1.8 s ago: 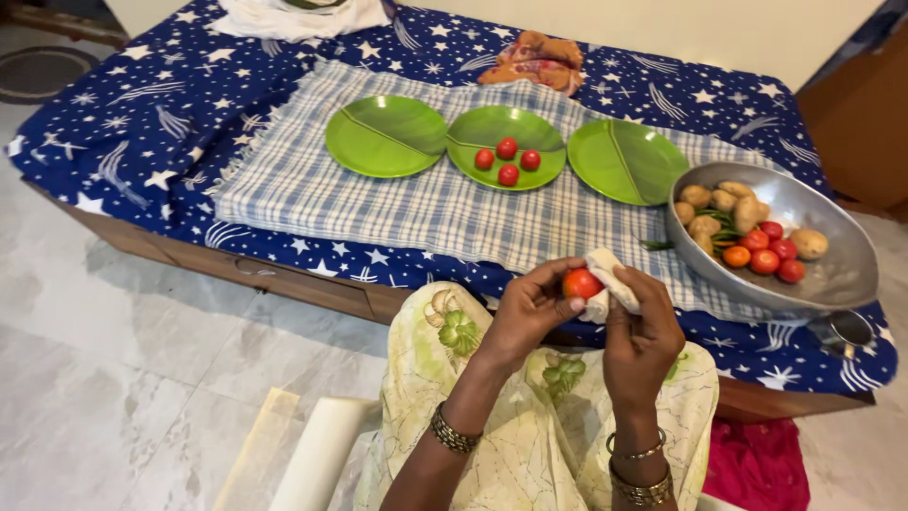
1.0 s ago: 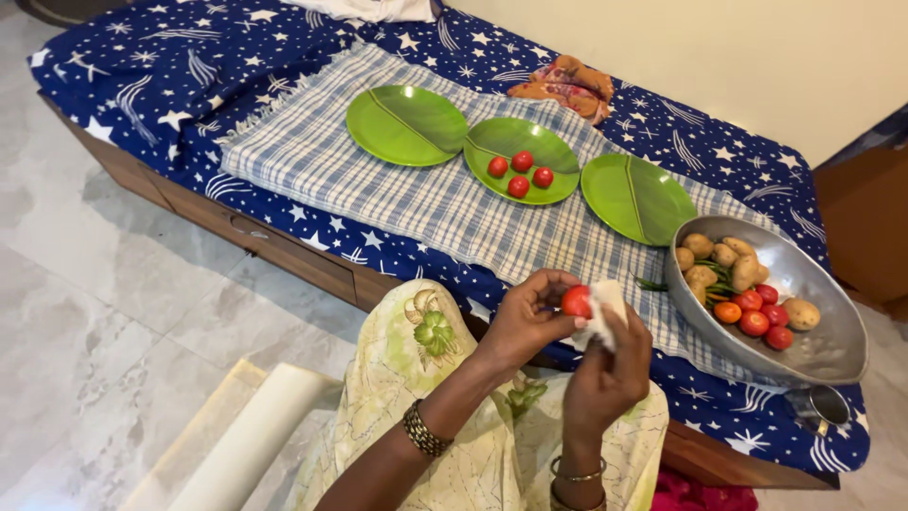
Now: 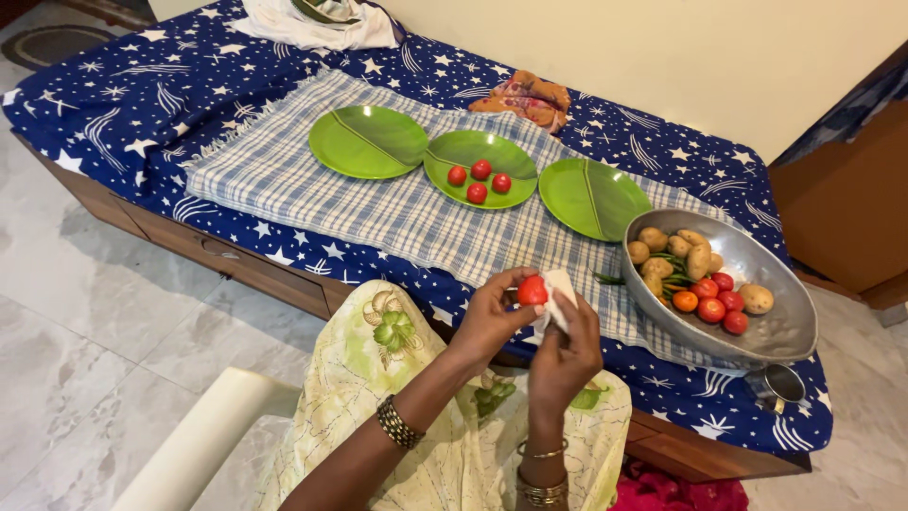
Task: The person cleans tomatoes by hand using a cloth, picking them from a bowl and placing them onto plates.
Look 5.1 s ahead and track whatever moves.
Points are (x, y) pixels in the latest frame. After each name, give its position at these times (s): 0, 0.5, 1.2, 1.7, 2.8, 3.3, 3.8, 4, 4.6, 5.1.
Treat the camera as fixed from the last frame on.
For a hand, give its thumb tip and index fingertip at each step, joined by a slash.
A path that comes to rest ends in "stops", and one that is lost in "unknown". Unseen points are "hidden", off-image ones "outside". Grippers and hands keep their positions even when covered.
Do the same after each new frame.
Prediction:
red tomato: (532, 291) (536, 286) (517, 273) (521, 281) (514, 286) (504, 284) (510, 281) stops
small white cloth: (558, 298) (569, 296) (537, 299) (539, 300) (548, 294) (548, 294) (548, 291) (522, 294) (539, 290) (543, 290)
left hand: (539, 308)/(538, 274) (530, 287)/(534, 278) (517, 276)/(525, 264) (523, 287)/(524, 274) (508, 281)/(504, 271) (500, 275)/(508, 262) (504, 272)/(505, 272) (510, 278)/(513, 274) (506, 267)/(522, 260) (520, 283)/(519, 263)
right hand: (554, 323)/(557, 289) (563, 319)/(572, 288) (534, 318)/(532, 296) (536, 326)/(535, 301) (547, 314)/(551, 286) (545, 319)/(545, 289) (544, 320)/(540, 289) (526, 323)/(516, 296) (536, 314)/(528, 292) (541, 315)/(536, 289)

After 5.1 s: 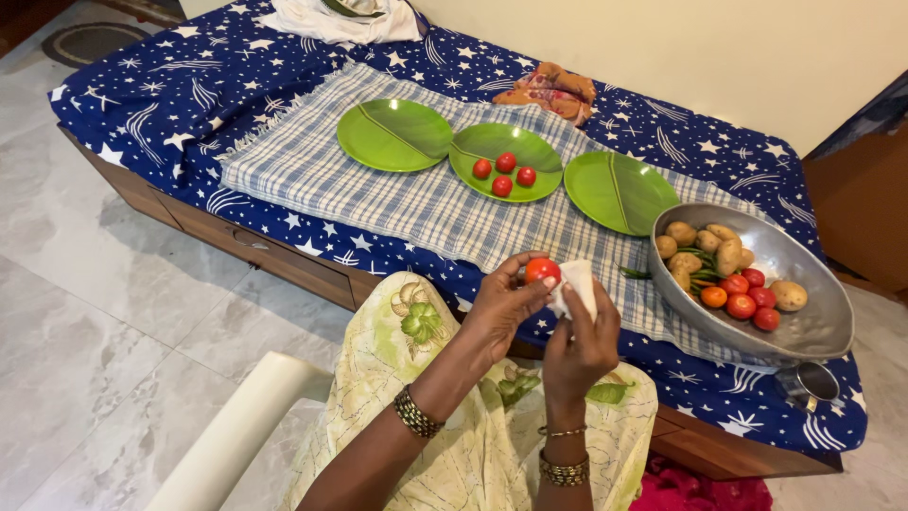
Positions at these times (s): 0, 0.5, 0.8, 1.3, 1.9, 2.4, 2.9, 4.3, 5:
red tomato: (542, 273) (552, 294) (552, 281) (558, 284) (561, 287) (567, 290) (573, 296) (566, 296) (559, 281)
small white cloth: (575, 287) (582, 293) (572, 297) (581, 300) (585, 296) (596, 300) (590, 304) (581, 311) (564, 312)
left hand: (551, 279)/(550, 259) (549, 315)/(568, 270) (546, 305)/(567, 261) (560, 306)/(567, 267) (560, 313)/(576, 264) (569, 313)/(577, 276) (564, 317)/(584, 274) (559, 316)/(581, 274) (557, 303)/(561, 260)
right hand: (572, 311)/(569, 285) (578, 320)/(576, 292) (565, 322)/(574, 294) (567, 317)/(580, 295) (574, 326)/(581, 295) (584, 324)/(594, 292) (581, 315)/(597, 285) (576, 322)/(595, 288) (565, 313)/(583, 285)

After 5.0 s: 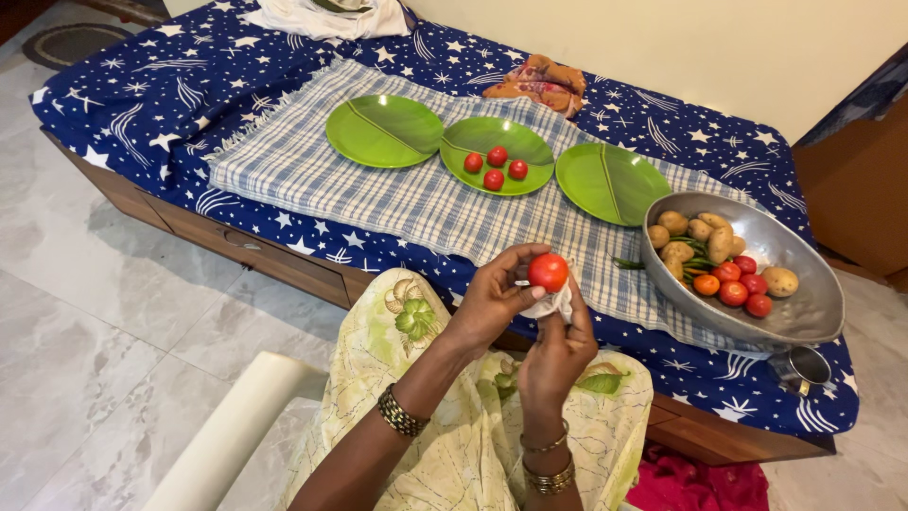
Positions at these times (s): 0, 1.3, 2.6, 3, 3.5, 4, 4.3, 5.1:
small white cloth: (553, 302) (575, 295) (563, 301) (556, 296) (562, 298) (572, 307) (569, 306) (563, 304)
left hand: (546, 293)/(549, 250) (556, 291)/(557, 261) (548, 286)/(554, 247) (548, 293)/(556, 250) (547, 299)/(555, 257) (549, 303)/(563, 262) (551, 305)/(557, 262) (545, 299)/(550, 256)
right hand: (555, 302)/(572, 274) (564, 307)/(582, 283) (561, 318)/(582, 288) (557, 309)/(560, 287) (562, 313)/(560, 290) (565, 311)/(581, 282) stops

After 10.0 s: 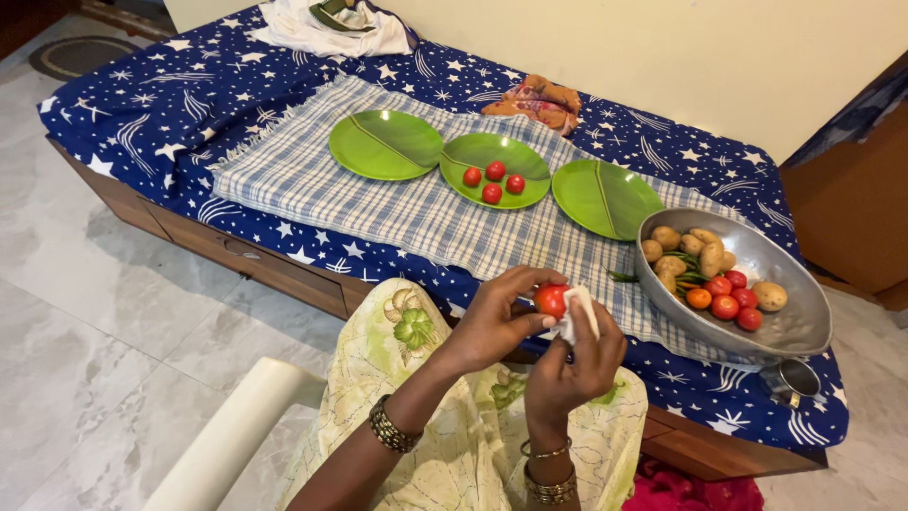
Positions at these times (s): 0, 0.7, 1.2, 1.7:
small white cloth: (576, 311) (571, 321) (562, 311) (557, 318)
left hand: (551, 321)/(561, 280) (558, 321)/(552, 282) (535, 302)/(548, 262) (544, 311)/(540, 275)

